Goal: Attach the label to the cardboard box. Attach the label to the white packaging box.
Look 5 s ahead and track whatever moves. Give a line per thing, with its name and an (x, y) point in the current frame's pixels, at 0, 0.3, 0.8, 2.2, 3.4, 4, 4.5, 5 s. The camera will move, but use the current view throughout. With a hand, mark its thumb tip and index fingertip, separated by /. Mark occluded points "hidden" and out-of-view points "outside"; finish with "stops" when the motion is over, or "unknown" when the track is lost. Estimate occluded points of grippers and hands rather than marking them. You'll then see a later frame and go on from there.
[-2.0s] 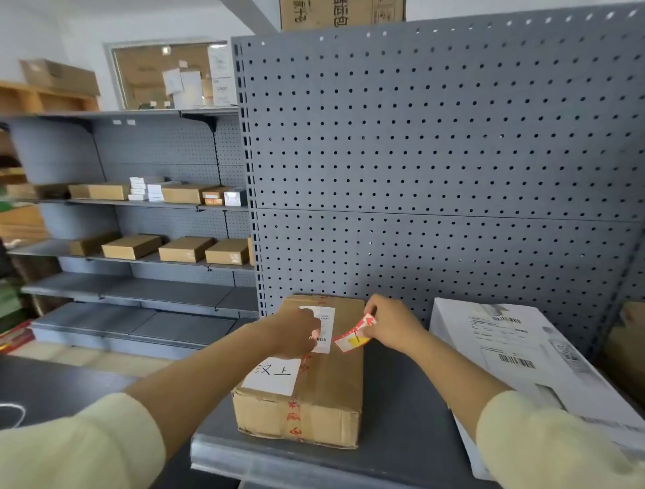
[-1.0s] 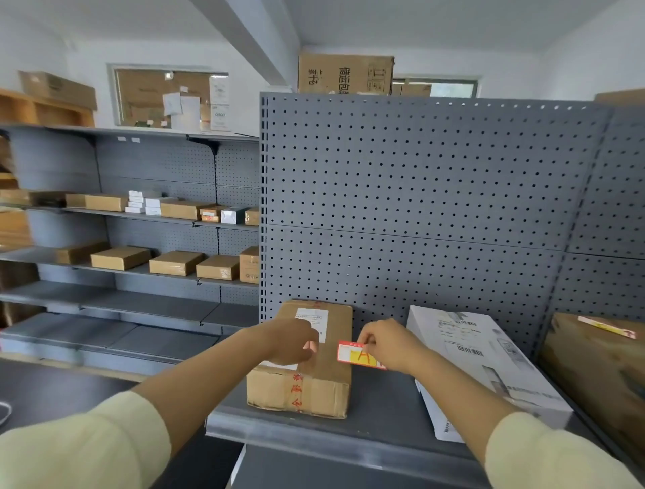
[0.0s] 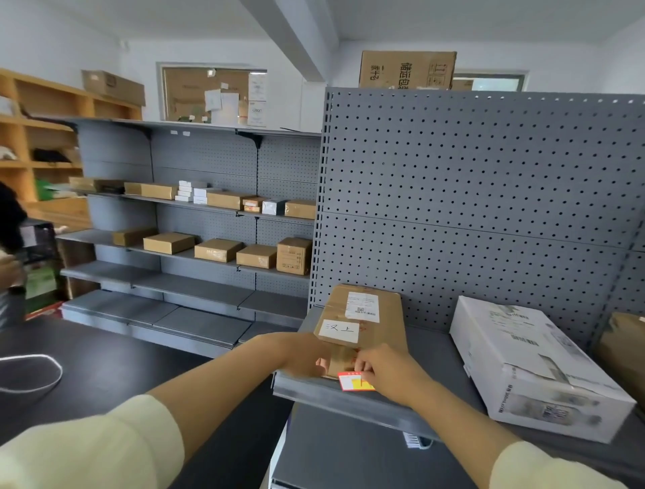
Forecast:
red and yellow label marked A: (356, 382) (351, 383) (360, 387) (350, 399) (365, 396) stops
left hand: (323, 367)/(327, 369) (316, 371)/(319, 378) (327, 389)/(333, 385) (321, 393)/(330, 394) (451, 377)/(455, 372) (628, 404)/(626, 394) outside outside
right hand: (369, 371)/(361, 378) (362, 374)/(357, 378) (367, 376)/(362, 376) (361, 378)/(354, 379) (513, 412)/(500, 399) outside outside outside

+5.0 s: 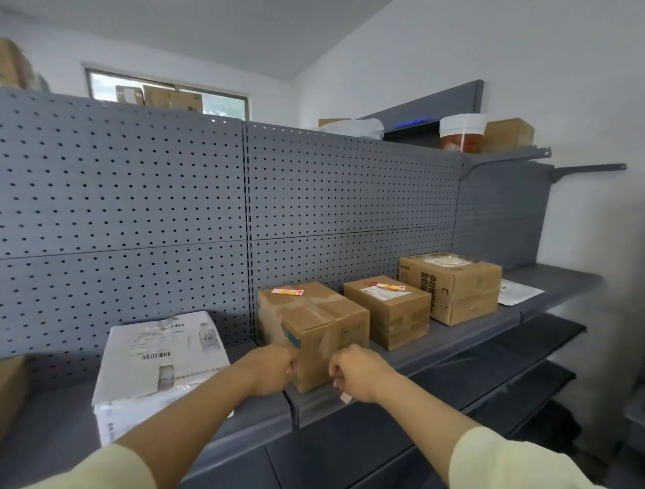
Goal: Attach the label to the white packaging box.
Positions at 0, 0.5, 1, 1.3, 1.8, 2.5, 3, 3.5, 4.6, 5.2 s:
red and yellow label marked B: (347, 396) (358, 387) (351, 387) (348, 392) (342, 381) (247, 413) (187, 445) (182, 443) (170, 471) (181, 460)
left hand: (288, 368)/(292, 374) (323, 369)/(322, 375) (314, 388)/(317, 384) (309, 400)/(314, 395) (302, 401)/(307, 397) (216, 426)/(224, 419) (125, 475)/(145, 468) (129, 486)/(148, 461) outside/(151, 468) (141, 443)/(156, 430)
right hand: (336, 378)/(331, 373) (371, 369)/(363, 369) (362, 371)/(351, 371) (362, 373)/(349, 369) (359, 363)/(346, 359) (267, 386)/(256, 395) (202, 418)/(193, 429) (197, 419)/(187, 423) (173, 444)/(168, 442) (195, 423)/(183, 419)

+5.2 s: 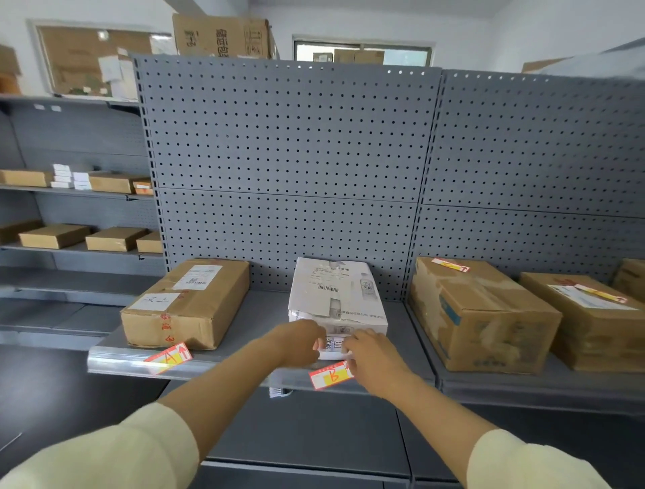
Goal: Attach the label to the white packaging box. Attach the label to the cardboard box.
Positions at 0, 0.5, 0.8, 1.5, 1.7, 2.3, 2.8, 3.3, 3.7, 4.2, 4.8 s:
red and yellow label marked C: (450, 265) (450, 265) (450, 265) (450, 265) (450, 265) (445, 263) (441, 263) (449, 260) (478, 269) (518, 302) (499, 380)
left hand: (316, 350)/(325, 344) (339, 308)/(345, 303) (363, 307)/(369, 299) (452, 276)/(453, 268) (447, 274)/(449, 269) (426, 260)/(429, 256) (413, 261)/(417, 258) (414, 270)/(416, 270) (431, 271)/(429, 272) (481, 309)/(482, 303) (478, 385)/(476, 377)
right hand: (353, 352)/(344, 345) (378, 328)/(371, 322) (398, 319)/(393, 316) (478, 284)/(472, 286) (482, 281)/(476, 284) (448, 266)/(458, 272) (444, 267)/(456, 270) (459, 255)/(458, 260) (493, 263)/(488, 266) (545, 297)/(535, 296) (528, 370)/(523, 375)

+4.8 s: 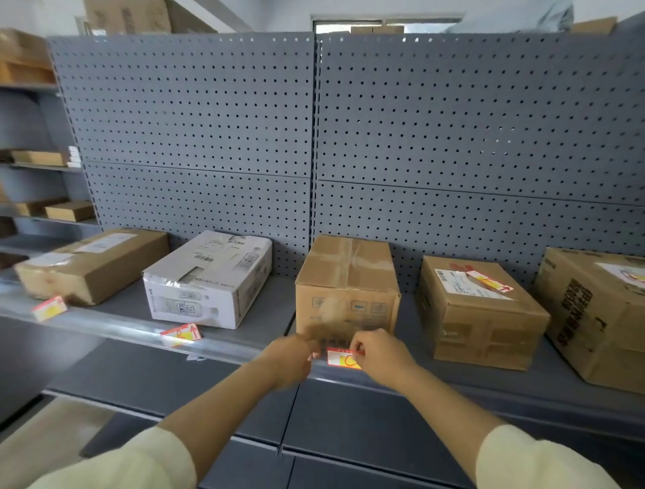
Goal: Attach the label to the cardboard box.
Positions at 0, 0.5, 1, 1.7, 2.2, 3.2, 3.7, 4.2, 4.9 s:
red and yellow label marked C: (344, 359) (345, 361) (332, 371) (341, 368) stops
left hand: (303, 359)/(315, 353) (305, 366)/(324, 363) (304, 368)/(323, 365) (359, 273)/(366, 279) (381, 264)/(390, 267) (460, 269)/(466, 266) (453, 267)/(458, 264) (532, 260)/(537, 264) (579, 264)/(582, 267)
right hand: (356, 350)/(352, 354) (362, 350)/(357, 357) (344, 353)/(338, 356) (376, 313)/(366, 317) (432, 293)/(427, 289) (500, 281)/(506, 285) (487, 277)/(499, 273) (593, 271)/(599, 274) (641, 277)/(634, 274)

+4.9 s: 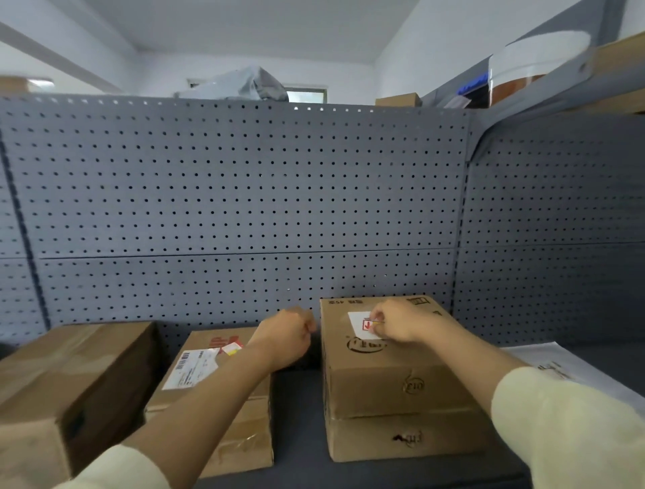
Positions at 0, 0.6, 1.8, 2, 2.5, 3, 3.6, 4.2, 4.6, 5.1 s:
red and yellow label marked D: (371, 325) (388, 331) (223, 413) (190, 467) outside outside outside outside outside outside
left hand: (306, 325)/(315, 327) (297, 329)/(306, 328) (170, 392)/(188, 387) (140, 446)/(161, 435) outside outside outside outside outside outside
right hand: (369, 327)/(373, 322) (366, 327)/(372, 321) (234, 398)/(231, 396) (209, 452)/(195, 449) outside outside outside outside outside outside

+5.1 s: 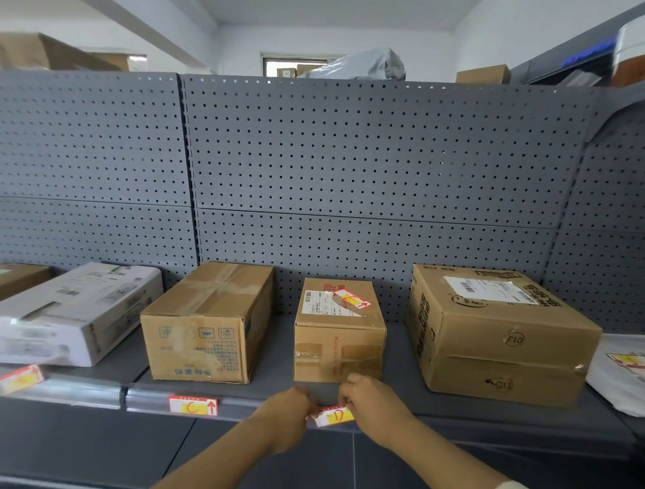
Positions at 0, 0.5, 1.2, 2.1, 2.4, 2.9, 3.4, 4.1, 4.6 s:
red and yellow label marked E: (352, 298) (352, 298) (352, 298) (347, 299) (352, 299) (412, 305) (494, 359) (541, 415) (537, 423)
left hand: (299, 415)/(316, 406) (306, 388)/(320, 386) (320, 300)/(330, 292) (317, 300)/(326, 296) (330, 302)/(340, 297) (404, 317)/(413, 312) (462, 358)/(470, 357) (474, 404)/(457, 403) (500, 427)/(482, 408)
right hand: (355, 395)/(343, 398) (354, 380)/(344, 379) (363, 303)/(363, 296) (349, 308)/(359, 304) (359, 297)/(357, 294) (414, 305)/(401, 299) (510, 352)/(498, 351) (550, 405)/(549, 407) (548, 412)/(543, 412)

